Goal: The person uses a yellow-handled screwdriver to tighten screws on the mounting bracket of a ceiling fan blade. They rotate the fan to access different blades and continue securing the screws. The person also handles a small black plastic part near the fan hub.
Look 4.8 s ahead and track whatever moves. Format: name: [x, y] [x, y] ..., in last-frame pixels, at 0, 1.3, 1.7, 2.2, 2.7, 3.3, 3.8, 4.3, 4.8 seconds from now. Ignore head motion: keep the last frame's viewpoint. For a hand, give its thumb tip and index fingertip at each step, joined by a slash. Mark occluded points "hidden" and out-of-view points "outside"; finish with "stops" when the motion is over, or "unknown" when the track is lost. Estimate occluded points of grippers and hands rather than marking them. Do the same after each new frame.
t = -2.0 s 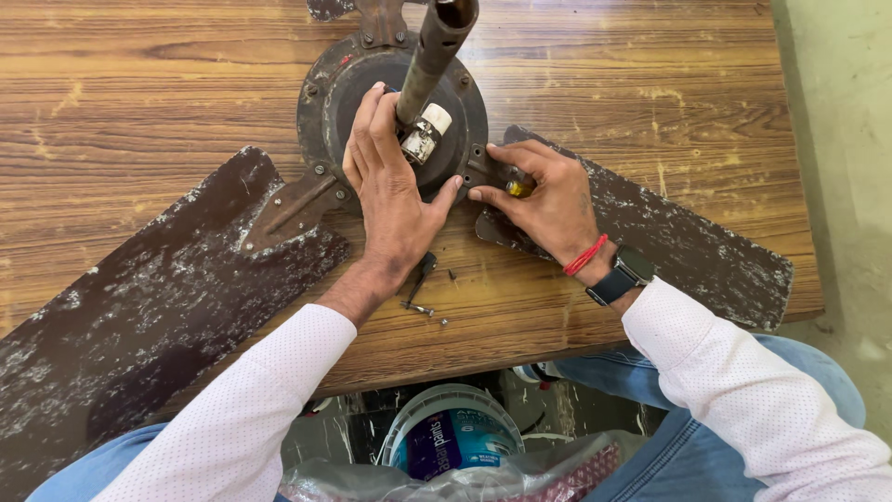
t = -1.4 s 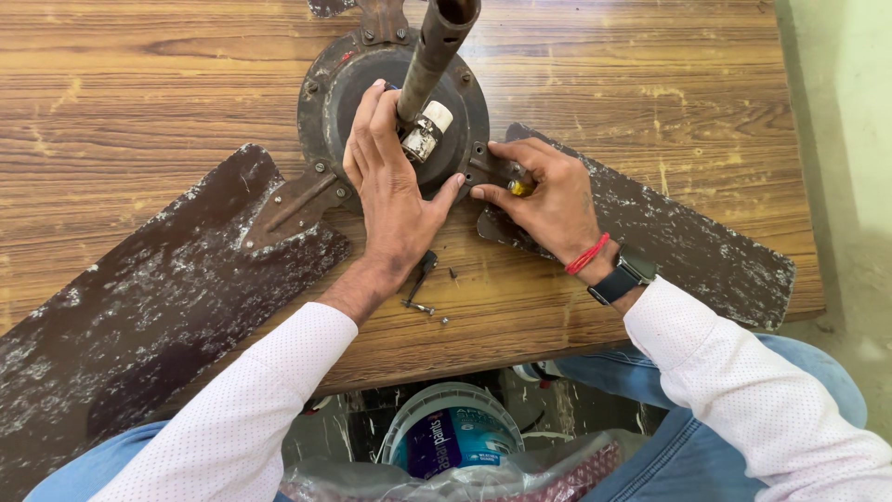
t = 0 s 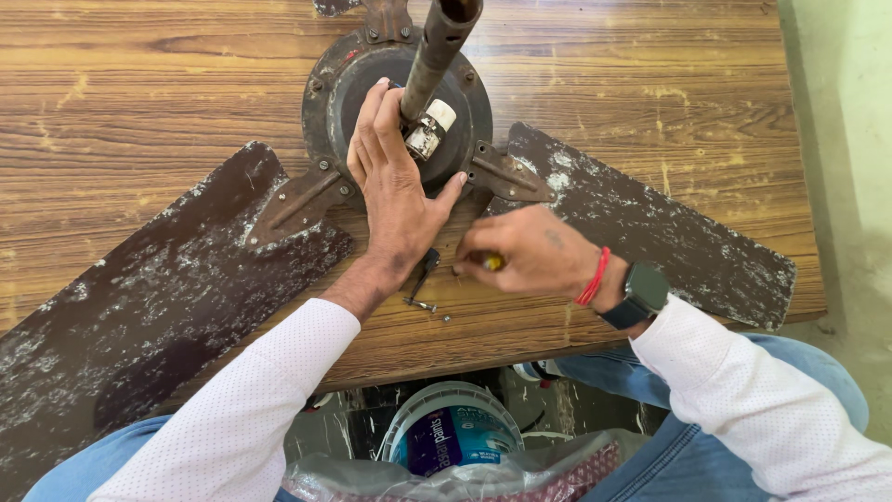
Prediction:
yellow-handled screwdriver: [492, 261] [526, 187] [534, 161] [530, 168] stops
small metal screw: [447, 318] hidden [495, 141] [487, 145] stops
right hand: [465, 273]/[467, 264] [488, 191]/[483, 176] [498, 154]/[487, 131] [495, 156]/[496, 141] stops

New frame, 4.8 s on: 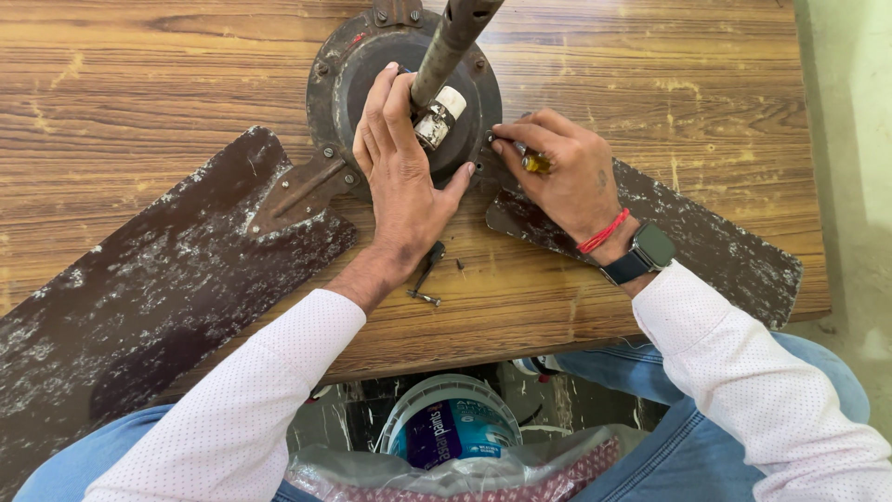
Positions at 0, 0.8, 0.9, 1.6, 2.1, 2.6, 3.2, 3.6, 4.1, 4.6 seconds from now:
yellow-handled screwdriver: [534, 162] [542, 154] [556, 135] [550, 115] [543, 109] [527, 120] [526, 121] [520, 123] stops
right hand: [498, 147]/[496, 131] [490, 149]/[506, 124] [515, 137]/[521, 117] [552, 108]/[557, 56] [541, 109]/[559, 77] [527, 126]/[540, 99] [528, 127]/[538, 102] [524, 131]/[522, 99] [521, 138]/[535, 120] [526, 127]/[534, 112]

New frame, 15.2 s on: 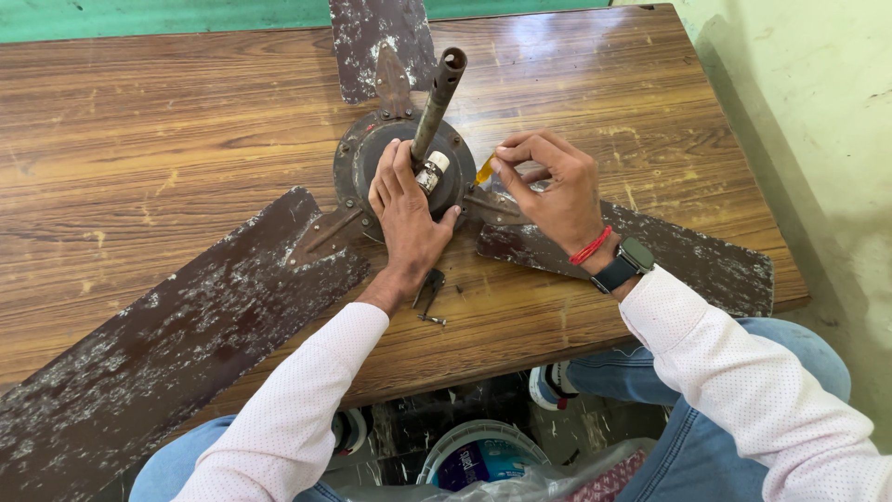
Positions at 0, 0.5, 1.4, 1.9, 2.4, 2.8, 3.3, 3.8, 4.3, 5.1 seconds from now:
left hand: [456, 207]/[410, 140] [457, 207]/[409, 139] [459, 207]/[384, 143] [450, 204]/[374, 142] [467, 198]/[396, 141] [466, 196]/[404, 136] stops

